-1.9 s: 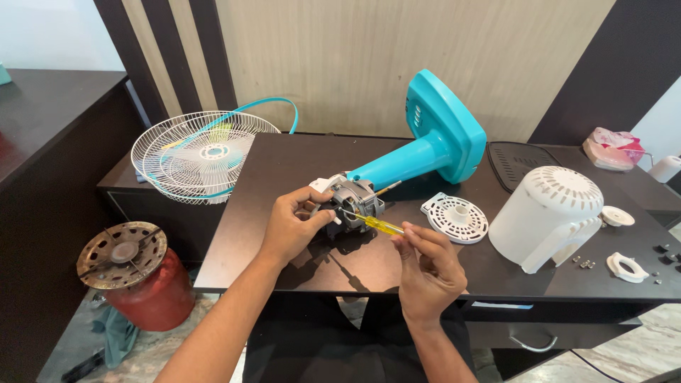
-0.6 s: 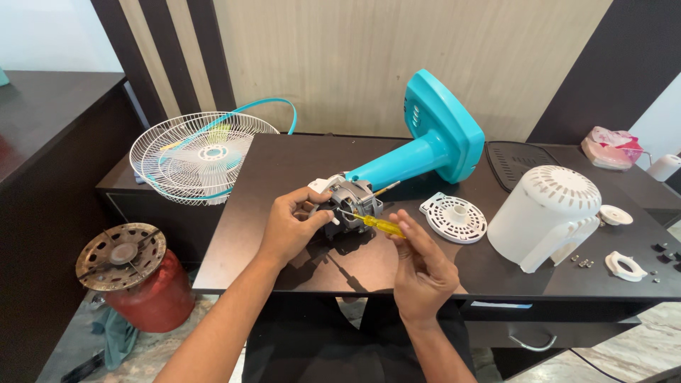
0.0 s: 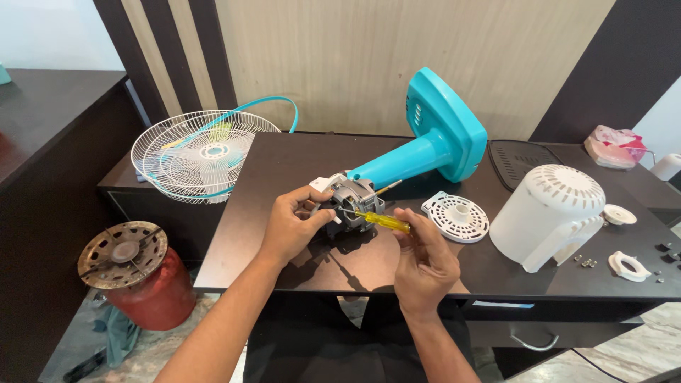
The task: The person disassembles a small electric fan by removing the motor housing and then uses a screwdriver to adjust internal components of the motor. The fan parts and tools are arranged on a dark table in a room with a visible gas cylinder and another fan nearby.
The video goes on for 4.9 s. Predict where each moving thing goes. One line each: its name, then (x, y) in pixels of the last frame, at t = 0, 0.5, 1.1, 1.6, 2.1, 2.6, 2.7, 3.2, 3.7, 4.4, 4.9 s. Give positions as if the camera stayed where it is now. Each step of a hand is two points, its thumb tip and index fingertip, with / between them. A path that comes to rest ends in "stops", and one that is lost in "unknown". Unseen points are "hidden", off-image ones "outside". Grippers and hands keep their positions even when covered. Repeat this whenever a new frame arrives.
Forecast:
right hand: (395, 229)/(408, 207) (390, 233)/(407, 213) (388, 230)/(402, 211) (386, 234)/(396, 214) (392, 230)/(400, 211) (390, 230)/(403, 208) (391, 230)/(400, 209) (386, 231)/(406, 207) (373, 235)/(387, 218) (377, 232)/(383, 212) (380, 224)/(386, 208)

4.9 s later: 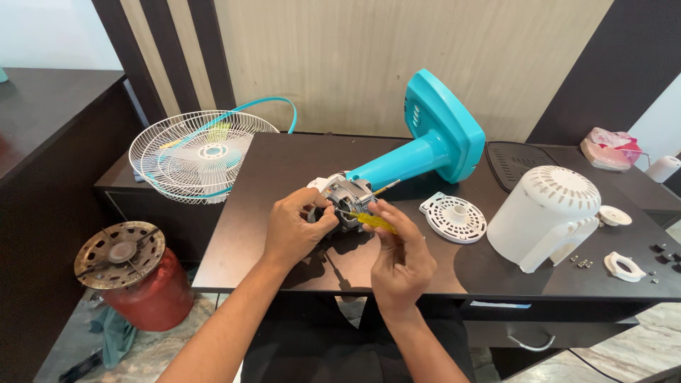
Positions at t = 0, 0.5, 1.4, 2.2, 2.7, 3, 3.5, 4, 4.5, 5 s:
right hand: (378, 225)/(384, 209) (375, 230)/(376, 215) (372, 232)/(384, 212) (376, 229)/(386, 208) (379, 228)/(387, 212) (369, 231)/(375, 219) (381, 226)/(384, 207) (373, 234)/(382, 215) (368, 231)/(374, 213) (387, 213)/(381, 206)

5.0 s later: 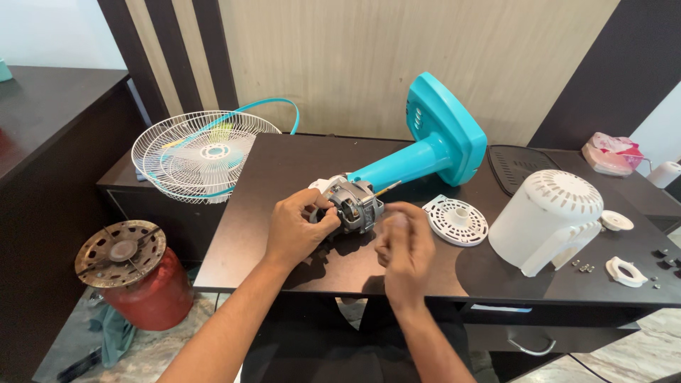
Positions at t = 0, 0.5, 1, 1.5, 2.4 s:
right hand: (390, 215)/(384, 208) (341, 214)/(345, 209) (340, 217)/(348, 211) stops

